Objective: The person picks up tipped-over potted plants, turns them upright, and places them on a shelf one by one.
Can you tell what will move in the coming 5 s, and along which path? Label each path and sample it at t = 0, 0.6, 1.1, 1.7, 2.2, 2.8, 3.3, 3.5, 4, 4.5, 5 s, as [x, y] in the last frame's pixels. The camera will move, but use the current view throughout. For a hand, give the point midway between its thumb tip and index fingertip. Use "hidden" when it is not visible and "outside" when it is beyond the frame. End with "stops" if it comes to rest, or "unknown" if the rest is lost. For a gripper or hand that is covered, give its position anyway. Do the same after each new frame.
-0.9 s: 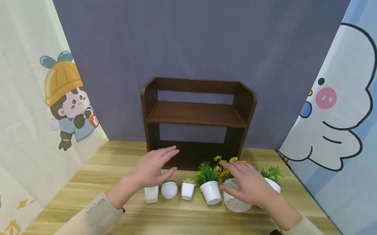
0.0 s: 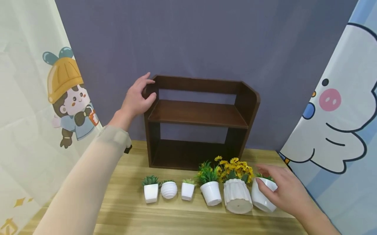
right hand: [260, 176] [272, 184] [278, 194] [280, 196] [276, 194] [274, 192] stops

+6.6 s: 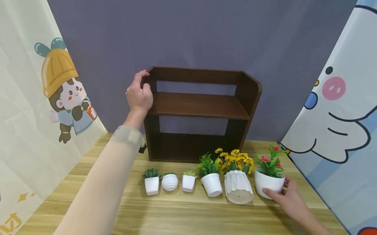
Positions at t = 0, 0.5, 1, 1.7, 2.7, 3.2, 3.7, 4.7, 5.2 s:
pink flowers in round white pot: [270, 176] [270, 177] [271, 178] [270, 180] [270, 179] [270, 169] [261, 156] [227, 134] [211, 118]
right hand: [279, 183] [279, 185] [278, 187] [278, 188] [276, 184] [275, 177] [264, 166] [231, 143] [215, 126]

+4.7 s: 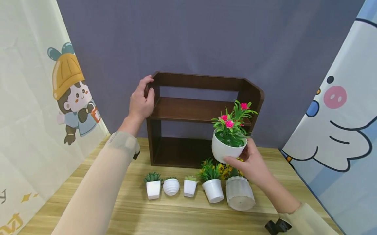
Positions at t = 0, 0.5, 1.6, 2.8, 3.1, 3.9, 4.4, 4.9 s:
pink flowers in round white pot: [229, 139] [214, 123] [187, 99] [172, 96] [172, 96] [171, 94] stops
right hand: [233, 148] [218, 132] [191, 107] [175, 104] [176, 104] [175, 102] stops

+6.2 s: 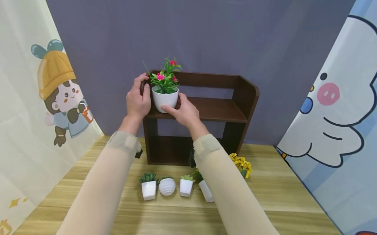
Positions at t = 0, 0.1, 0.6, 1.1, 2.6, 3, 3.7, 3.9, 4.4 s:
right hand: [171, 99] [171, 99] [171, 99] [171, 99] [176, 103] [187, 106] [222, 137] [231, 147] [246, 161]

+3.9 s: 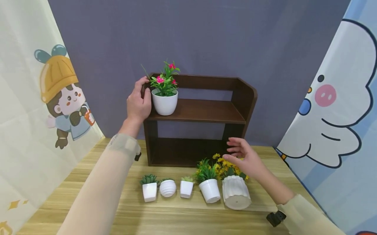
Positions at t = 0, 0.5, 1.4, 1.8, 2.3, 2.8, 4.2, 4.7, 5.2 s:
right hand: [229, 148] [244, 162] [250, 184] [246, 190] [242, 188] [240, 187] [244, 190] [246, 192] [248, 196]

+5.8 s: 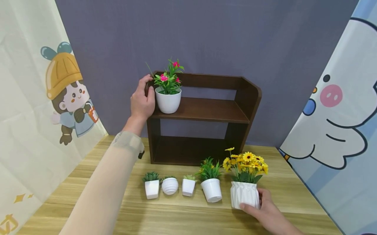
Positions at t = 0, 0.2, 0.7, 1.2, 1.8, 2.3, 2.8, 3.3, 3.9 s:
yellow flowers in ribbed white pot: [245, 181] [245, 180] [245, 180] [246, 177] [243, 174] [241, 173] stops
right hand: [252, 197] [252, 196] [252, 195] [253, 193] [248, 189] [245, 186] [244, 185] [240, 187] [236, 190]

